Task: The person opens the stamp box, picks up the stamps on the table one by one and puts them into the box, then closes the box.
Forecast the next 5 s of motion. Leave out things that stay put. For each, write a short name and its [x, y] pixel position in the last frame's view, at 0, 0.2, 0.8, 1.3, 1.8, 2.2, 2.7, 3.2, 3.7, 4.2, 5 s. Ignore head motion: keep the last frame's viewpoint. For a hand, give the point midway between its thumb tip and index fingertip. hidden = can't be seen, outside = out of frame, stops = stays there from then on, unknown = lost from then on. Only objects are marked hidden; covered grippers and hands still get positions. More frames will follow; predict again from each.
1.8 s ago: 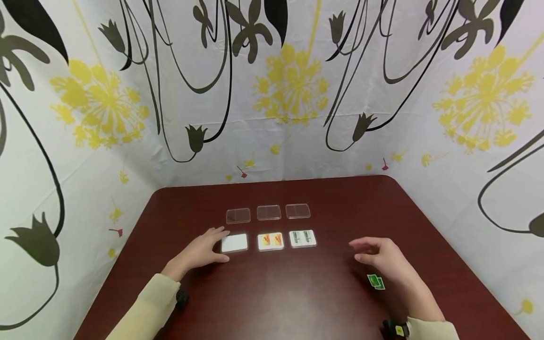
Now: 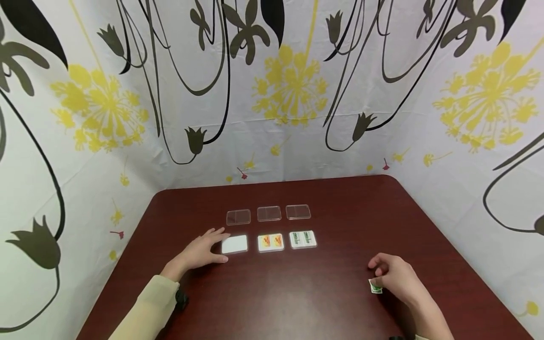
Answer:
green postage stamp: [376, 284] [376, 284] [377, 276] [376, 270] [361, 278] [360, 277] [358, 275] [357, 276] hidden hidden [361, 269]
right hand: [375, 275] [377, 272] [380, 267] [379, 260] [373, 262] [364, 273] [364, 274] [364, 274] [360, 272] [361, 276] [363, 269]

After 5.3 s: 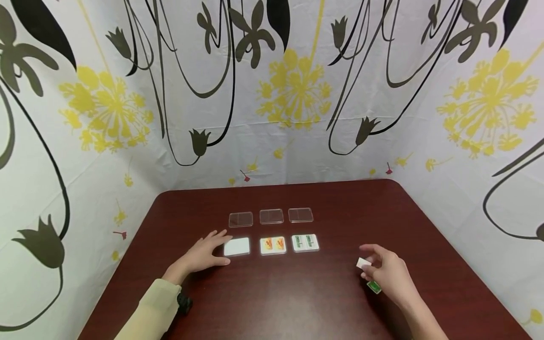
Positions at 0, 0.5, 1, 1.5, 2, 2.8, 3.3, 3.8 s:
green postage stamp: [364, 263] [360, 270] [359, 266] [359, 263] [364, 259] [358, 252] [346, 249] [327, 243]
right hand: [365, 261] [366, 270] [369, 274] [363, 262] [365, 258] [363, 252] [350, 248] [330, 243]

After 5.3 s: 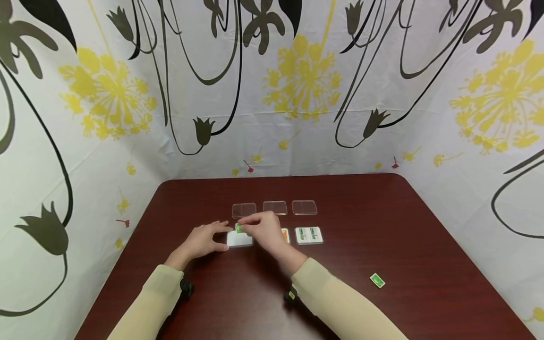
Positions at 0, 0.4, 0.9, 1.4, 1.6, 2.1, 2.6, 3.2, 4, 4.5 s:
right hand: [244, 225] [241, 231] [240, 233] [240, 234] [240, 235] [242, 234] [244, 225] [273, 225] [337, 243] [364, 248]

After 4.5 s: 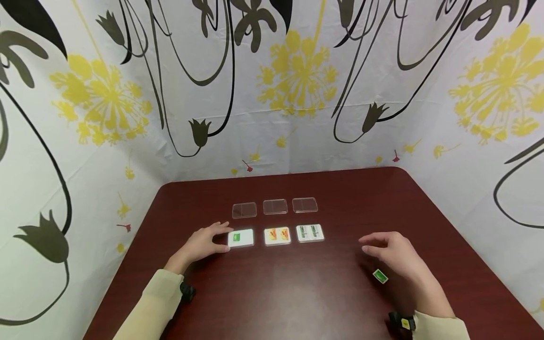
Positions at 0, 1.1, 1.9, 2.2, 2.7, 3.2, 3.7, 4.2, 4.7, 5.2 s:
green postage stamp: [380, 277] [378, 275] [379, 278] [376, 273] [374, 258] [368, 248] [359, 244] [347, 240] [331, 236] [315, 237]
right hand: [365, 244] [383, 272] [385, 277] [377, 271] [377, 254] [372, 247] [363, 243] [352, 237] [336, 235] [319, 238]

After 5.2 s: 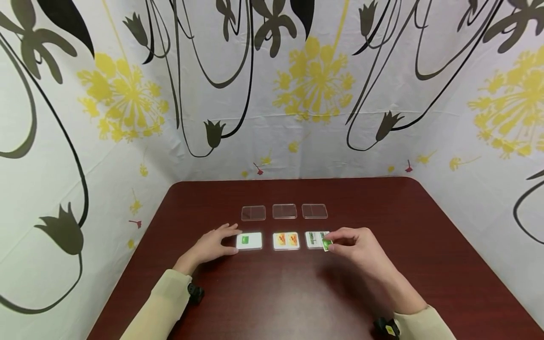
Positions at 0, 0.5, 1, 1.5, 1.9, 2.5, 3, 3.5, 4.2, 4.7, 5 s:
green postage stamp: [327, 244] [309, 241] [292, 235] [270, 232] [259, 230] [250, 226] [245, 227] [246, 233] [252, 238] stops
right hand: [331, 244] [313, 240] [295, 234] [274, 234] [262, 231] [255, 224] [251, 225] [251, 230] [257, 236] stops

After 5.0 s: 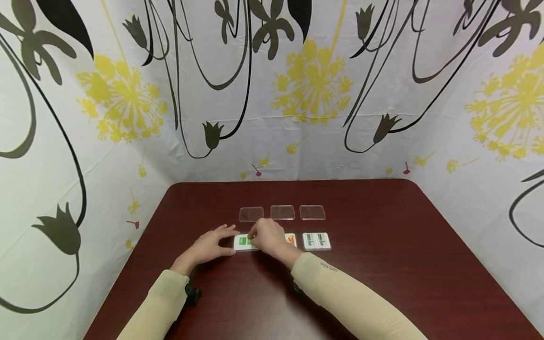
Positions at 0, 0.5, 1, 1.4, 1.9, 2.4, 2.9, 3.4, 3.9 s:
left hand: [242, 242] [242, 242] [243, 242] [242, 242] [240, 231] [242, 208] [250, 209] stops
right hand: [256, 239] [257, 239] [257, 239] [257, 238] [256, 230] [264, 204] [261, 209] [259, 215] [259, 217]

